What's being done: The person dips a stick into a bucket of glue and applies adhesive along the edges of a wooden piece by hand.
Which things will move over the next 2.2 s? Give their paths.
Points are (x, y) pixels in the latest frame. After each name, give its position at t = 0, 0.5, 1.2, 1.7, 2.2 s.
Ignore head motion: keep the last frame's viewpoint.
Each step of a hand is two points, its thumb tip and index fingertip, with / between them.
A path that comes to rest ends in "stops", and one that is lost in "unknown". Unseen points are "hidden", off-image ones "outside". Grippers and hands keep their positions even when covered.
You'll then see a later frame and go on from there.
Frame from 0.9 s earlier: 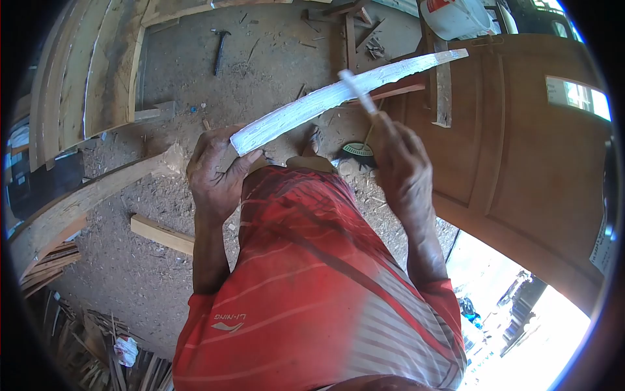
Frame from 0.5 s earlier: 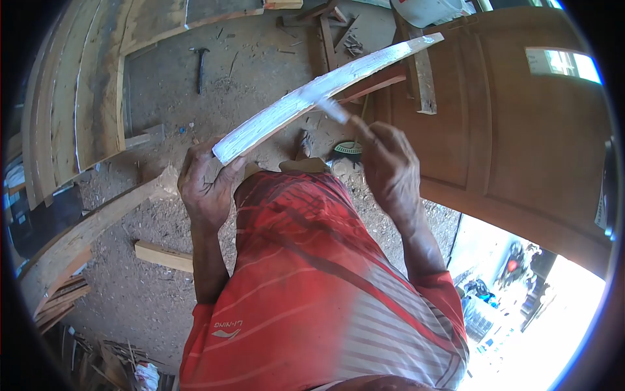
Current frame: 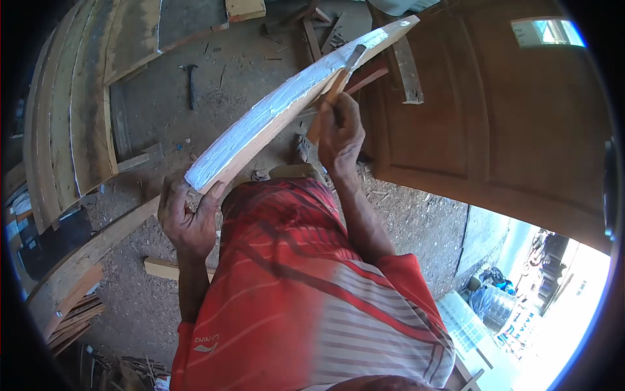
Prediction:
long curved wooden piece coated with white glue: (293, 97) (289, 106) (283, 112) (283, 107) (281, 113)
thin wooden glue stick: (336, 91) (364, 91) (321, 119) (343, 100) (321, 103)
right hand: (328, 106)/(334, 97) (377, 115)/(374, 98) (344, 154)/(337, 131) (341, 122)/(341, 111) (346, 130)/(337, 108)

